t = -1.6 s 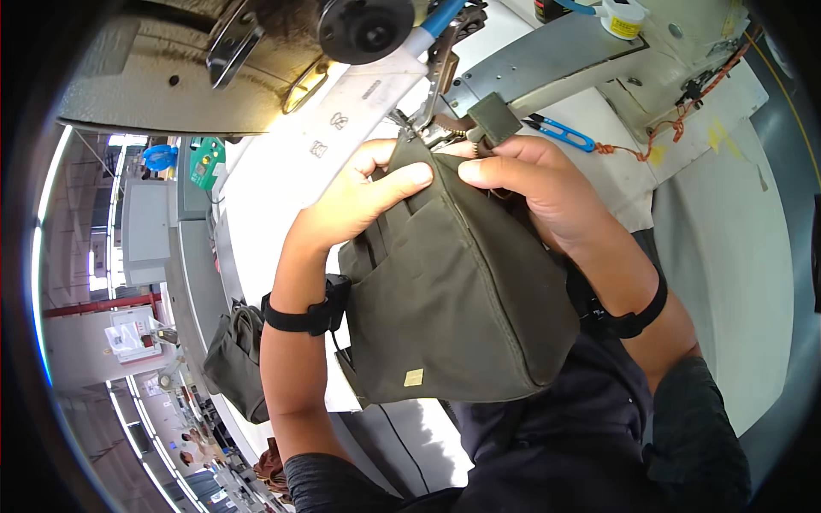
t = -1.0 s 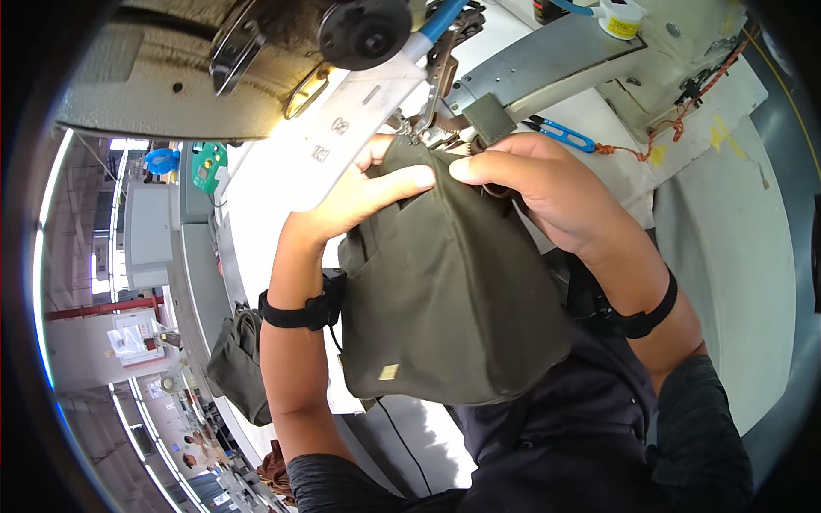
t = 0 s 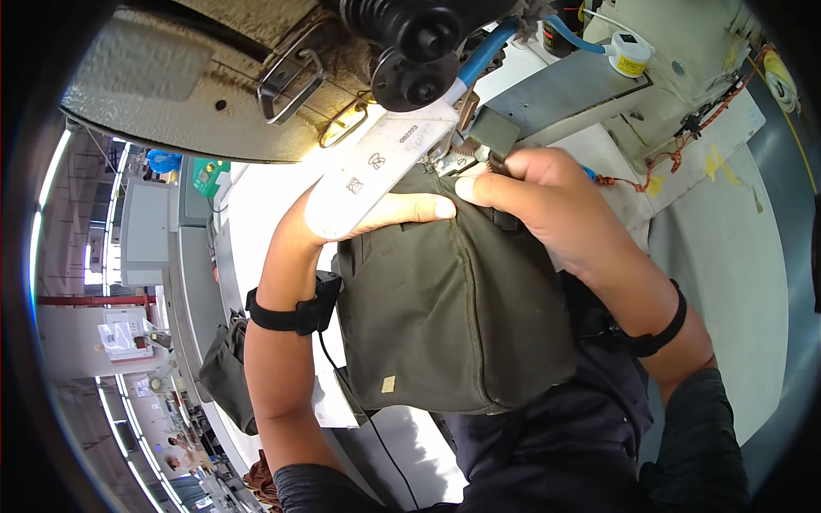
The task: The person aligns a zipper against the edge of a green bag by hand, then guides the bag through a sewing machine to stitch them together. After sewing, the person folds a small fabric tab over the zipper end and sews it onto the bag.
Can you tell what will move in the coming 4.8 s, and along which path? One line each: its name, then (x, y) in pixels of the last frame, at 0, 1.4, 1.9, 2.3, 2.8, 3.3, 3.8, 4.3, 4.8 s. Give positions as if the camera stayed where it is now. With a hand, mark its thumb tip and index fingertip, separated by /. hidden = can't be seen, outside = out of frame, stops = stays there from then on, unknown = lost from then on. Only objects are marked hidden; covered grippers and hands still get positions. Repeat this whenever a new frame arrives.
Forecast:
olive green fabric bag: (449, 298) (469, 276) (481, 275) (468, 270) (475, 275) (475, 278) (478, 275) (391, 249) (404, 227)
brown zipper with green end tab: (488, 156) hidden hidden hidden hidden hidden hidden (496, 179) (493, 186)
left hand: (425, 207)/(404, 189) (453, 203)/(438, 125) (444, 186)/(388, 185) (453, 192)/(430, 129) (458, 201)/(461, 111) (455, 199)/(451, 125) (385, 178)/(382, 142) (331, 209)/(324, 169) (418, 261)/(335, 216)
right hand: (468, 190)/(465, 206) (482, 150)/(469, 138) (487, 145)/(484, 123) (480, 142)/(492, 144) (481, 141)/(492, 136) (482, 149)/(488, 144) (476, 148)/(487, 142) (476, 226)/(472, 201) (459, 228)/(463, 226)

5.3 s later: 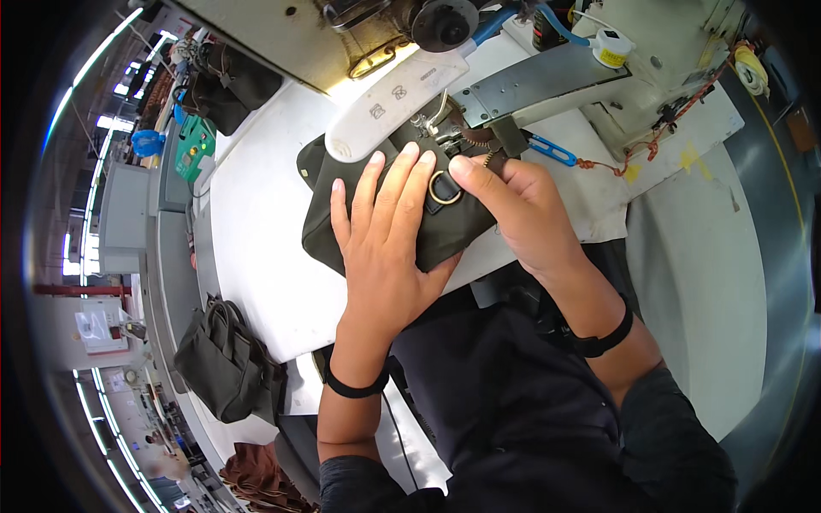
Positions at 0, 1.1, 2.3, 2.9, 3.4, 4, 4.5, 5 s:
olive green fabric bag: (385, 199) (383, 197) (388, 182) (376, 159) (373, 167) (366, 183) (366, 191) (360, 178)
brown zipper with green end tab: (485, 146) (478, 145) (476, 148) (462, 150) (464, 161) (484, 157) (484, 163) (482, 150)
left hand: (453, 243)/(427, 158) (438, 241)/(435, 158) (430, 220)/(403, 139) (406, 209)/(396, 170) (423, 211)/(389, 171) (422, 161)/(412, 163) (424, 169)/(414, 172) (414, 156)/(407, 150)
right hand: (454, 165)/(441, 180) (461, 180)/(440, 168) (461, 195)/(453, 173) (441, 193)/(429, 193) (458, 204)/(457, 179) (456, 187)/(447, 189) (458, 194)/(452, 201) (450, 173)/(441, 178)

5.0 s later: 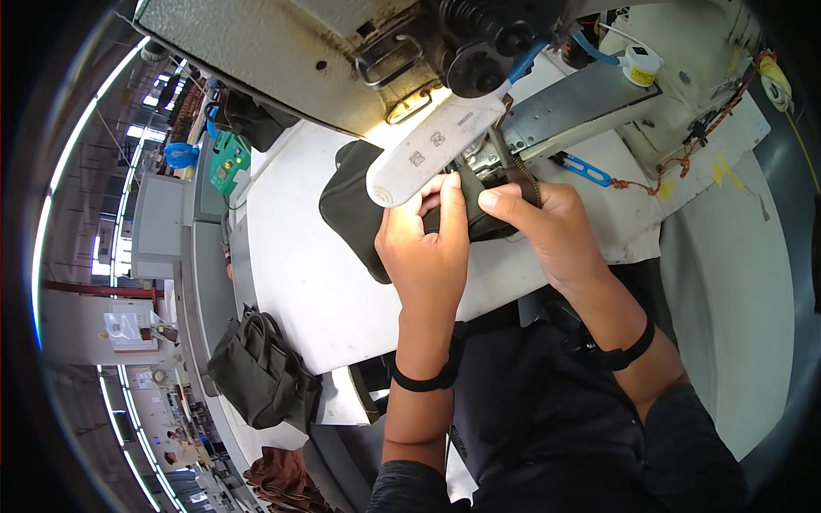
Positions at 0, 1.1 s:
brown zipper with green end tab: (518, 176) (501, 166)
left hand: (450, 182)/(444, 176) (473, 240)/(460, 194)

